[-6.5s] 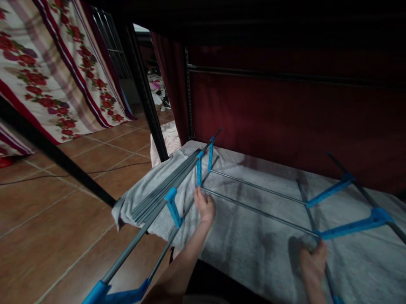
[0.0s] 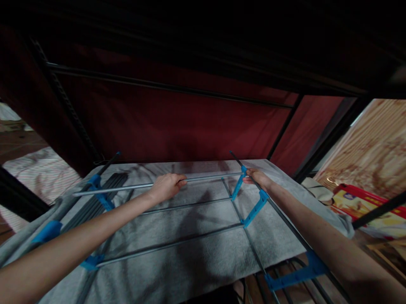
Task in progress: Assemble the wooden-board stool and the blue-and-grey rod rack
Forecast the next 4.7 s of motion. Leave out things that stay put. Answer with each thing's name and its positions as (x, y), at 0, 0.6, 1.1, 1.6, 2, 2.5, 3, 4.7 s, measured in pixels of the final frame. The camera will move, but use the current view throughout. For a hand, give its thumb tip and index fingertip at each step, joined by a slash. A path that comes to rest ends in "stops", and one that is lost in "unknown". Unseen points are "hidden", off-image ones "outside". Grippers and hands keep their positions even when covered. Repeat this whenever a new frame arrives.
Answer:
grey metal rod: (165, 183) (181, 182) (186, 181) (193, 179) (194, 179) (194, 179) (188, 180) (182, 179)
right hand: (244, 172)/(244, 173) (244, 177)/(244, 173) (216, 184)/(212, 179) (218, 182)/(212, 179) (223, 181)/(214, 179) (222, 181)/(213, 179) (192, 185)/(188, 176) (239, 156)/(234, 159)

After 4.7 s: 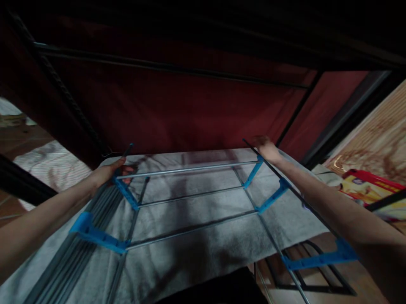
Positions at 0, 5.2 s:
blue-and-grey rod rack frame: (197, 227) (205, 242)
grey metal rod: (193, 169) (203, 174)
left hand: (126, 160)/(131, 170) (130, 179)/(125, 176)
right hand: (254, 142)/(248, 146) (269, 169)/(268, 168)

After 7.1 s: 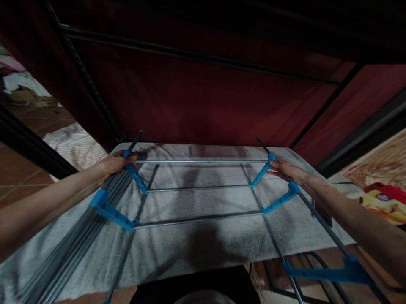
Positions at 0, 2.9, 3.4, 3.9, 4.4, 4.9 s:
grey metal rod: hidden hidden hidden (70, 149) (166, 164) (193, 185)

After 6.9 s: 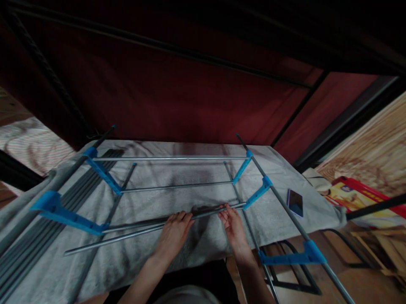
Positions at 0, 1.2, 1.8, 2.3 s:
grey metal rod: (166, 226) (171, 208) (173, 200) (171, 192)
left hand: (191, 221)/(193, 218) (178, 208)/(179, 202) (179, 200)/(180, 196) (177, 193)/(179, 188)
right hand: (228, 208)/(227, 207) (226, 178)/(227, 178) (225, 173)/(226, 173) (225, 173)/(225, 173)

